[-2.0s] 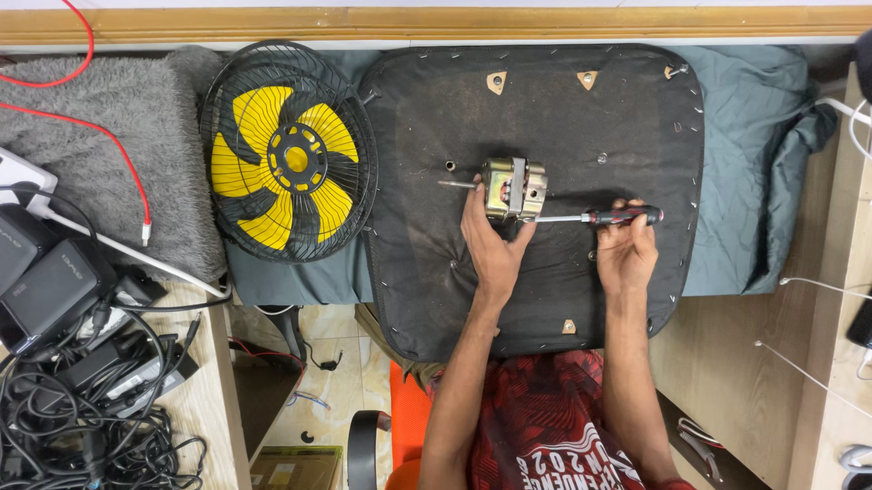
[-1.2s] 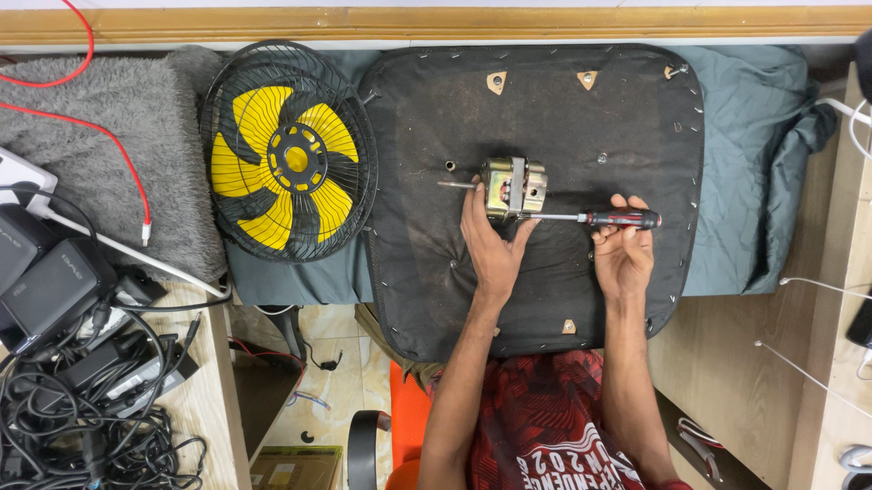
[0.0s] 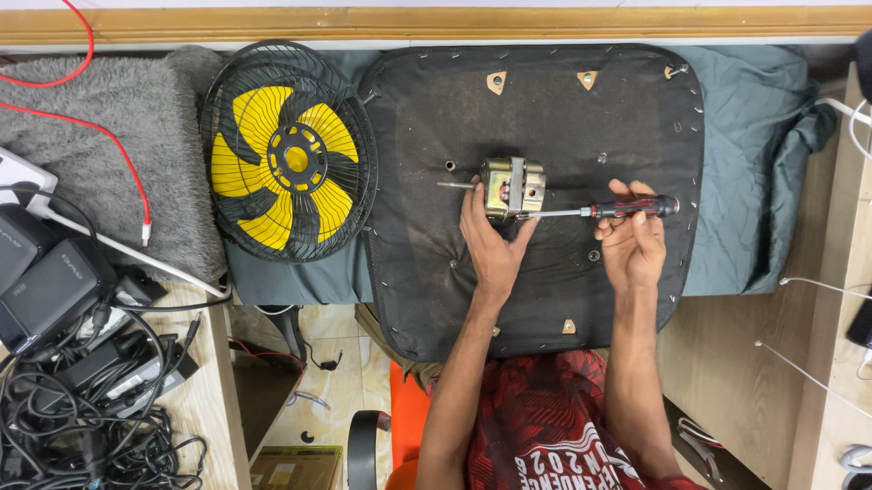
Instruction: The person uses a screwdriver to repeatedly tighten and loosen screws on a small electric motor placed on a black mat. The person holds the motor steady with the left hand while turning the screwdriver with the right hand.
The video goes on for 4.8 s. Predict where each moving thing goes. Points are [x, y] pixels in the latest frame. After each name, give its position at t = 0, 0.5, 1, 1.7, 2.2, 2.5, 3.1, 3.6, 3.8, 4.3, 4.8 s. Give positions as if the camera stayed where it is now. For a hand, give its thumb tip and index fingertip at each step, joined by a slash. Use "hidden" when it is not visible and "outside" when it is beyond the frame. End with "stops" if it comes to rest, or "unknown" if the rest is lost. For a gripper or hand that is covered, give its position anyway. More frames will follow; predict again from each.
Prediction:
red and black screwdriver: [620, 208] [620, 210] [617, 215] [617, 219] [621, 218] [625, 216] [624, 216] [622, 215] [626, 217] [678, 208] [689, 189]
left hand: [538, 218]/[478, 187] [537, 218]/[478, 187] [536, 218]/[479, 187] [538, 220]/[478, 187] [537, 218]/[477, 187] [536, 217]/[478, 186] [536, 219]/[478, 186] [536, 218]/[478, 186] [537, 219]/[478, 185] [535, 218]/[473, 189] [548, 243]/[513, 227]
right hand: [640, 216]/[636, 191] [648, 224]/[645, 186] [642, 219]/[640, 196] [638, 215]/[640, 212] [631, 215]/[640, 212] [637, 221]/[649, 197] [627, 215]/[636, 204] [627, 227]/[643, 201] [629, 223]/[645, 199] [692, 211]/[710, 200] [685, 185]/[720, 182]

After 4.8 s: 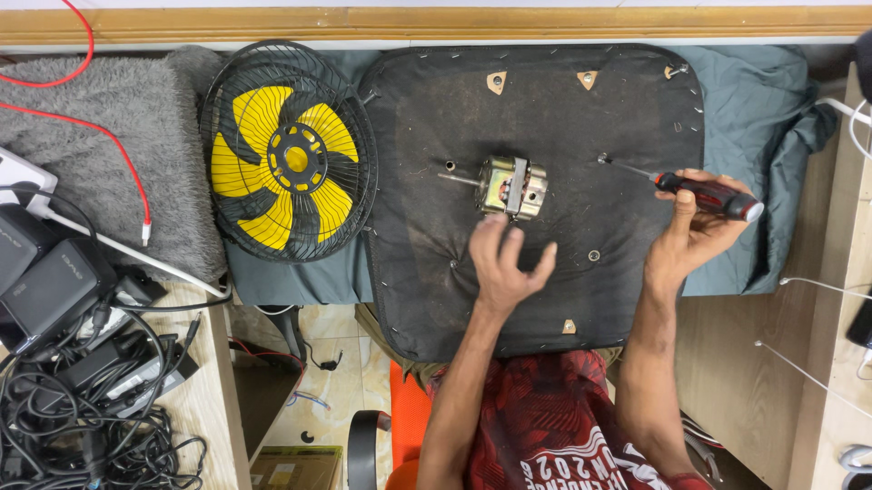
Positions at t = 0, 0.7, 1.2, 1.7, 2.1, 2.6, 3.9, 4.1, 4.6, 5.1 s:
red and black screwdriver: [691, 189] [689, 169] [694, 175] [687, 171] [693, 145] [694, 146] [685, 159] [688, 149] [687, 160] [685, 164]
left hand: [550, 244]/[514, 227] [615, 197]/[603, 153] [607, 194]/[596, 160] [606, 195]/[599, 161] [610, 199]/[610, 163] stops
right hand: [687, 186]/[721, 182] [674, 165]/[709, 160] [679, 170]/[715, 164] [664, 166]/[708, 158] [662, 143]/[710, 124] [674, 146]/[712, 126] [659, 155]/[697, 132] [665, 161]/[719, 126] [653, 159]/[698, 129] [649, 158]/[691, 142]

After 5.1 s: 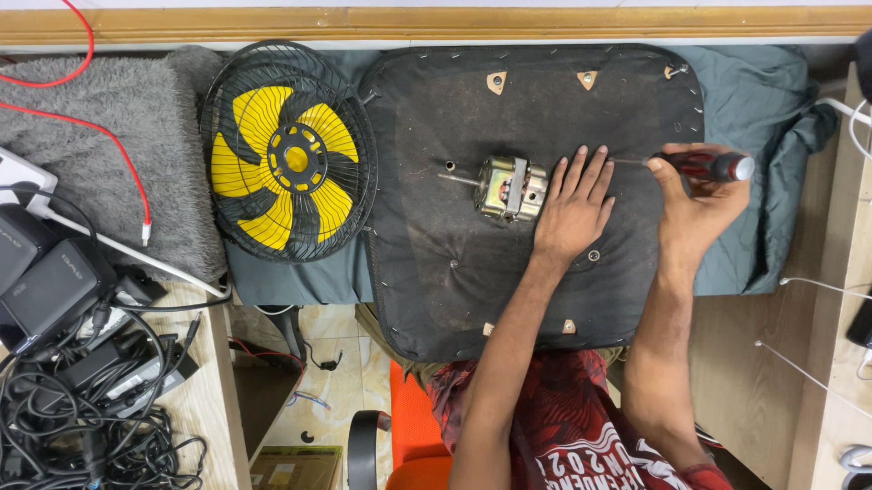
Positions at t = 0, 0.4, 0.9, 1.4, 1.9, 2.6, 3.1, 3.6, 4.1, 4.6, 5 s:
right hand: [650, 159]/[692, 143] [660, 160]/[695, 140] [662, 172]/[710, 147] [658, 166]/[693, 144] [658, 164]/[695, 140] [666, 175]/[701, 156] [671, 166]/[712, 155] [661, 182]/[700, 158] [666, 179]/[711, 154] [669, 177]/[716, 157] [676, 171]/[713, 159]

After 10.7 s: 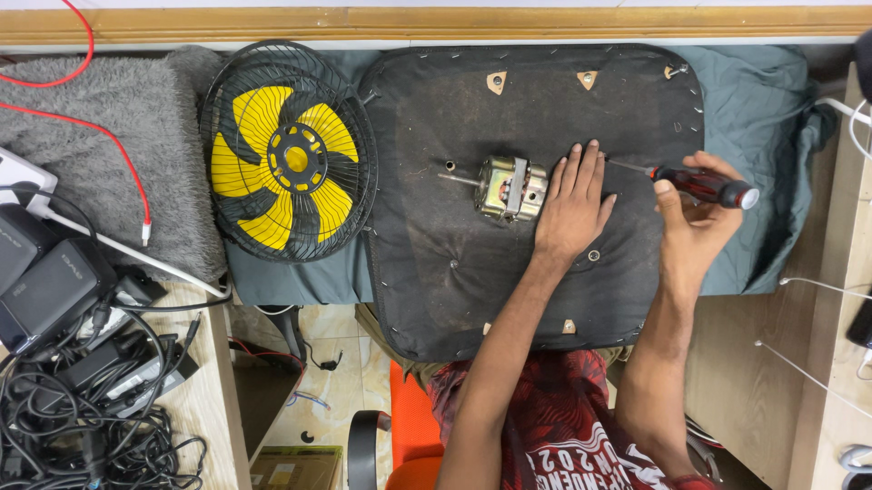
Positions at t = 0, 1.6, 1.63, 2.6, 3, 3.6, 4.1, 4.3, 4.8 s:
right hand: [660, 190]/[701, 167] [671, 180]/[705, 160] [669, 180]/[703, 164] [669, 180]/[698, 166] [678, 183]/[710, 160] [670, 180]/[700, 172] [665, 179]/[698, 176] [677, 181]/[707, 163] [677, 182]/[710, 159]

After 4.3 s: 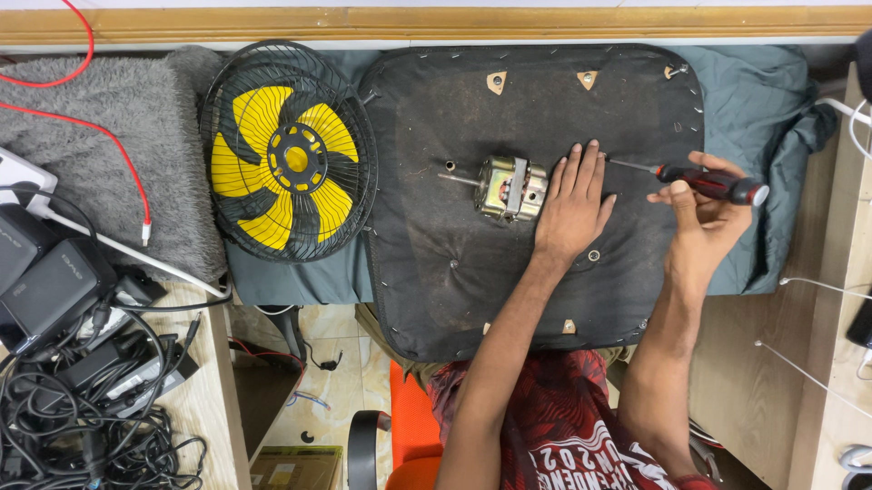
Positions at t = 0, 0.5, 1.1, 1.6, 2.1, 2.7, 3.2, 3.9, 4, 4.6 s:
left hand: [614, 197]/[598, 154] [614, 197]/[599, 154] [615, 166]/[608, 152] [613, 165]/[605, 155] [610, 162]/[602, 147] [615, 155]/[610, 155] stops
right hand: [677, 181]/[707, 163] [676, 182]/[710, 159] [690, 165]/[717, 156] [684, 158]/[711, 152] [712, 161]/[692, 167] stops

